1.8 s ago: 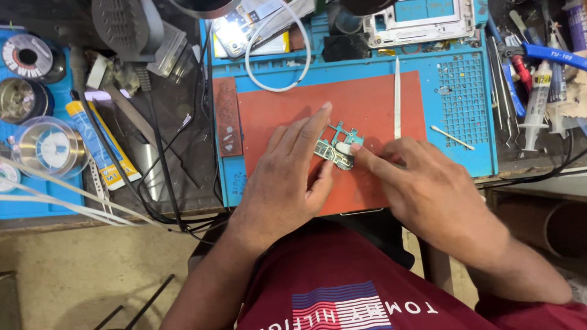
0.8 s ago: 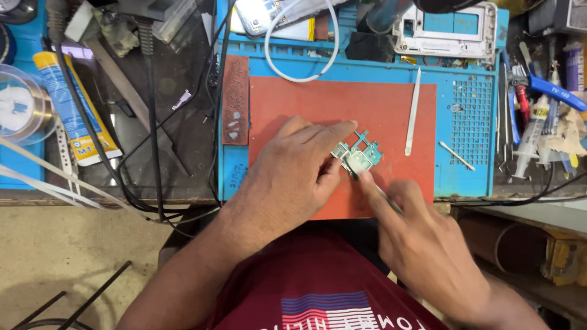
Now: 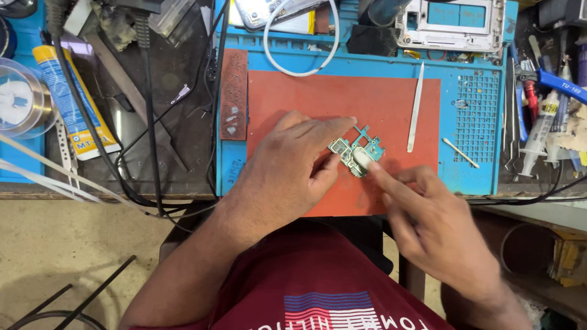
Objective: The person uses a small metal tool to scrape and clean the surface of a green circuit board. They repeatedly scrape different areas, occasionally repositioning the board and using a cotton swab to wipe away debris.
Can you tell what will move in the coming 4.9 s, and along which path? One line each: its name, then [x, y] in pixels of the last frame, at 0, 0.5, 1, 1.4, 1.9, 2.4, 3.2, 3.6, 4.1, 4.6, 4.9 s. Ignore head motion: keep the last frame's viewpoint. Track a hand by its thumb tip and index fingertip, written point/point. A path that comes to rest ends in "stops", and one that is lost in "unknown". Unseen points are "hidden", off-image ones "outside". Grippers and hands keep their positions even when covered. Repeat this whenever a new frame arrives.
green circuit board: [356, 151] [397, 153] [444, 181] [505, 215] [505, 215] [502, 205] [446, 115] [447, 110] [451, 109] [459, 122] [454, 120]
white toothbrush: [390, 188] [391, 188] [484, 139] [526, 117] stops
thin metal scraping tool: [415, 107] [415, 107] [415, 107] [416, 123] [445, 260] [449, 217] [413, 195] [414, 194] [414, 193] [430, 190] [427, 187]
left hand: [335, 161]/[350, 118] [358, 164]/[372, 126] [382, 189]/[395, 156] [423, 221]/[430, 164] [459, 306]/[487, 290] [439, 209]/[467, 142] [413, 156]/[417, 108] [415, 153]/[418, 107] [417, 152]/[423, 105] [422, 160]/[428, 114] [420, 159]/[424, 113]
right hand: [395, 207]/[376, 166] [411, 219]/[387, 167] [507, 143]/[526, 130] [487, 161]/[495, 158] [472, 294]/[481, 288] [467, 223]/[479, 213] [422, 152]/[440, 148] [423, 148]/[446, 146] [427, 145]/[449, 146] [436, 154]/[449, 150] [432, 154]/[443, 148]

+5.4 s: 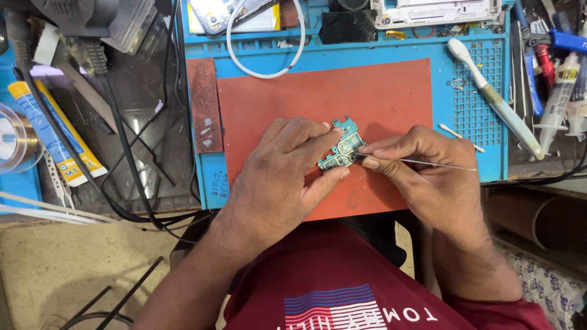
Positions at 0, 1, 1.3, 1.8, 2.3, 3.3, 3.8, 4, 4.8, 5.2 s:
green circuit board: [343, 146] [347, 164] [347, 165] [342, 162] [349, 169] [349, 171] [351, 172] [354, 170] [383, 177] [420, 190]
thin metal scraping tool: [415, 161] [396, 219] [393, 220] [388, 216] [399, 221] [397, 227] [399, 227] [395, 230] [437, 226] [482, 223]
left hand: [343, 176]/[338, 132] [332, 186]/[348, 154] [334, 186]/[349, 154] [334, 182]/[347, 155] [338, 191]/[350, 167] [338, 196]/[353, 166] [339, 196]/[353, 173] [341, 196]/[349, 178] [377, 210]/[378, 195] [424, 226]/[434, 204]
right hand: [373, 157]/[379, 157] [359, 197]/[374, 195] [357, 194]/[371, 194] [353, 190]/[368, 194] [360, 195]/[377, 204] [355, 198]/[379, 209] [360, 197]/[383, 210] [355, 198]/[379, 208] [389, 209]/[406, 210] [441, 216]/[448, 208]

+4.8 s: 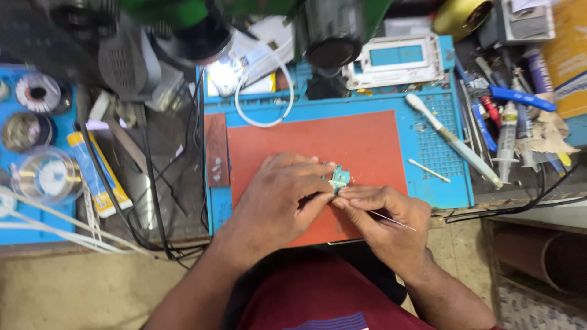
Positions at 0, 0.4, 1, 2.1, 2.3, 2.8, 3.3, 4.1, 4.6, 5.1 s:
green circuit board: [338, 180] [361, 187] [358, 213] [351, 204] [361, 225] [361, 225] [361, 225] [365, 176] stops
thin metal scraping tool: [378, 215] [412, 210] hidden hidden hidden [510, 284] outside [425, 221] [403, 226] [394, 237]
left hand: [328, 199]/[329, 189] [361, 208]/[366, 191] [360, 236]/[360, 223] [350, 216]/[348, 208] [355, 236]/[349, 224] [151, 324]/[137, 319] outside [363, 199]/[358, 146] [360, 191]/[366, 151] [362, 194]/[367, 158]
right hand: [342, 204]/[354, 203] [379, 206]/[385, 199] outside outside outside [484, 266]/[464, 256] outside [383, 201]/[395, 195] [369, 201]/[386, 201] [360, 201]/[378, 208]

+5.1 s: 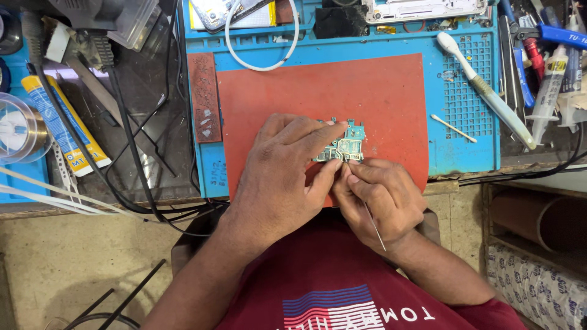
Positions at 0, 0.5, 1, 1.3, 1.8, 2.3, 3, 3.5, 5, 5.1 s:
green circuit board: [342, 144] [340, 143] [341, 140] [343, 136] [341, 143] [345, 144] [347, 148] [363, 180] [412, 183] [412, 183]
thin metal scraping tool: [366, 206] [369, 207] [364, 200] [365, 200] [388, 204] [421, 179] [427, 186] [410, 158] [513, 263] [500, 256]
left hand: [336, 163]/[342, 125] [333, 164]/[339, 123] [333, 159]/[338, 121] [335, 155]/[339, 118] [332, 163]/[337, 134] [336, 169]/[351, 145] [336, 172]/[344, 126] [358, 208]/[367, 164] [454, 282]/[447, 262] [436, 277]/[431, 262]
right hand: [336, 170]/[352, 177] [337, 172]/[356, 180] [335, 166]/[351, 173] [338, 160]/[354, 173] [357, 169]/[373, 171] [381, 168]/[393, 161] [395, 164]/[410, 162] [385, 160]/[375, 143] [480, 257]/[455, 247] [474, 253]/[453, 244]

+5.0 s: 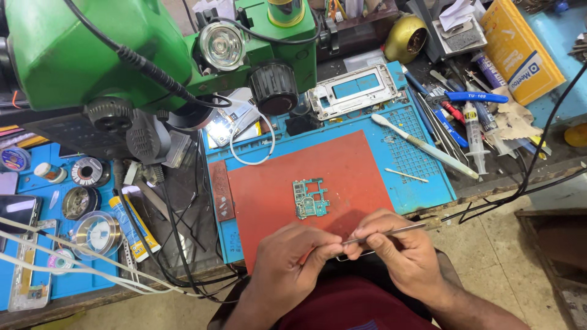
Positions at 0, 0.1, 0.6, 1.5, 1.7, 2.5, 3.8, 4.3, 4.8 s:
green circuit board: [311, 198] [311, 198] [311, 198] [311, 198] [311, 198] [299, 188] [282, 181] stops
thin metal scraping tool: [383, 234] [379, 233] [354, 237] [334, 227] [377, 263] [343, 206] [322, 207] [323, 204] [323, 200]
left hand: [340, 248]/[333, 236] [334, 250]/[328, 240] [314, 248]/[313, 241] [296, 238]/[299, 233] [328, 262]/[326, 258] [295, 212]/[281, 156] [278, 199]/[264, 149] stops
right hand: [374, 238]/[360, 235] [373, 237]/[360, 235] [373, 244]/[367, 231] [395, 227]/[394, 214] [382, 296]/[374, 248] [319, 207]/[319, 198] [301, 204]/[303, 198] [304, 204]/[305, 200] [304, 200]/[305, 193]

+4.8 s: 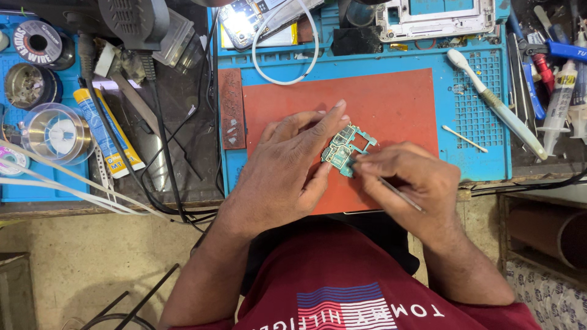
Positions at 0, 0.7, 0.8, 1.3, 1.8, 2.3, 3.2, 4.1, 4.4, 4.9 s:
green circuit board: [347, 149] [347, 146] [348, 148] [359, 149] [369, 158] [372, 160] [380, 164] [373, 157] stops
thin metal scraping tool: [388, 185] [380, 191] [390, 181] [389, 199] [408, 197] [402, 209] [413, 209] [400, 206] [404, 199] [399, 200]
left hand: [327, 168]/[339, 102] [327, 167]/[339, 100] [327, 168]/[339, 100] [335, 172]/[353, 103] [343, 179]/[366, 116] [346, 182]/[366, 115] [349, 185]/[377, 122] [342, 177]/[367, 107] stops
right hand: [360, 177]/[365, 170] [359, 175]/[361, 170] [361, 172]/[363, 168] [365, 183]/[367, 177] [375, 187]/[377, 180] [374, 198]/[377, 189] [384, 195]/[387, 187] [373, 193]/[379, 185] [371, 192]/[377, 184] [369, 192]/[374, 183]

